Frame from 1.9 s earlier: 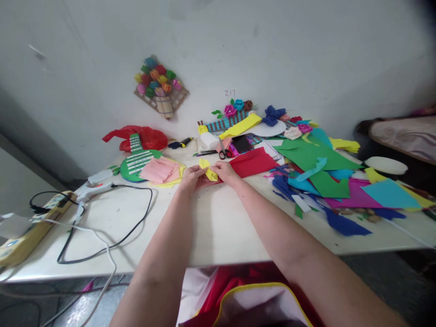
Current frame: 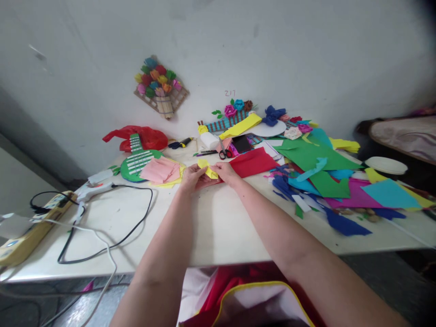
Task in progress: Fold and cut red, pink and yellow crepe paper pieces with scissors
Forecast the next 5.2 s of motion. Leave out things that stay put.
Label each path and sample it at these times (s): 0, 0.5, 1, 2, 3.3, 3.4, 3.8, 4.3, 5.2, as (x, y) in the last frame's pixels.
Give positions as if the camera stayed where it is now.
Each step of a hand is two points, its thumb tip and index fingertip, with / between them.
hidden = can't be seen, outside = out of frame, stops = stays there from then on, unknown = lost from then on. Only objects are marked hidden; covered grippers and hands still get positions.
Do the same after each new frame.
left hand: (209, 168)/(206, 170) (207, 167)/(206, 168) (209, 167)/(204, 168) (206, 171)/(204, 170) (201, 170)/(204, 168) (202, 171)/(204, 167) (203, 168)/(205, 166) (199, 161)/(204, 167) (196, 167)/(199, 162)
right hand: (209, 167)/(214, 172) (208, 169)/(211, 172) (211, 166)/(215, 167) (213, 167)/(212, 166) (213, 166)/(215, 167) (213, 167)/(215, 167) (211, 167)/(213, 166) (211, 166)/(212, 164) (215, 164)/(216, 163)

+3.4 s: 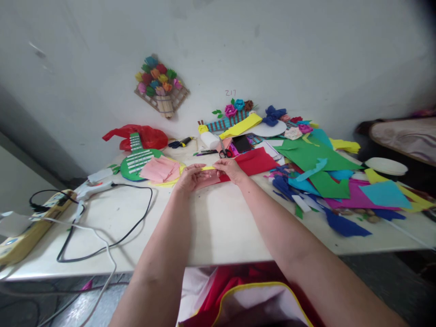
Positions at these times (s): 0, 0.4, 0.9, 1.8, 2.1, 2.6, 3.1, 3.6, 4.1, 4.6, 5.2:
left hand: (202, 170)/(204, 166) (203, 167)/(205, 165) (199, 160)/(204, 166) (196, 166)/(199, 161) (200, 161)/(202, 166) (206, 165)/(207, 167) (208, 166)/(205, 170) (206, 165)/(207, 166) (204, 164)/(204, 166) (206, 161)/(207, 165) (201, 160)/(203, 161)
right hand: (213, 166)/(215, 166) (211, 167)/(213, 165) (211, 165)/(212, 163) (215, 164)/(216, 162) (214, 163)/(215, 161) (209, 165)/(211, 164) (208, 167)/(211, 169) (207, 169)/(211, 171) stops

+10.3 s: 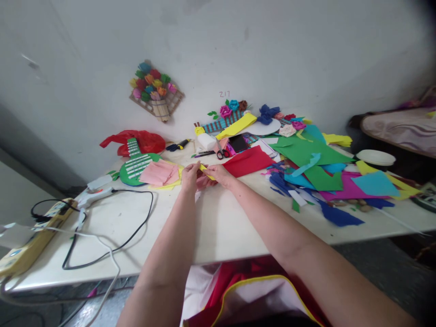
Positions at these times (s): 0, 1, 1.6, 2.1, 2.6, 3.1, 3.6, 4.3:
small yellow crepe paper piece: (204, 170) (199, 169) (199, 162) (182, 161) (181, 163) (183, 167) stops
left hand: (202, 162)/(203, 167) (190, 160)/(193, 163) (202, 161)/(202, 167) (187, 162)/(187, 164) (183, 166)/(181, 163) (182, 172)/(183, 169) unknown
right hand: (201, 170)/(202, 176) (204, 171)/(204, 175) (208, 167)/(208, 170) (208, 169)/(208, 172) (210, 168)/(210, 172) (211, 168)/(211, 171) (214, 166)/(213, 170) (219, 169)/(217, 170)

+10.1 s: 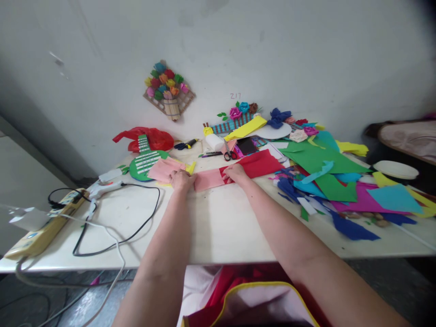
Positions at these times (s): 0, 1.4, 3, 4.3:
left hand: (196, 174)/(191, 178) (194, 174)/(189, 175) (219, 178)/(217, 172) (221, 177)/(215, 170)
right hand: (223, 173)/(223, 174) (206, 184)/(203, 176) unknown

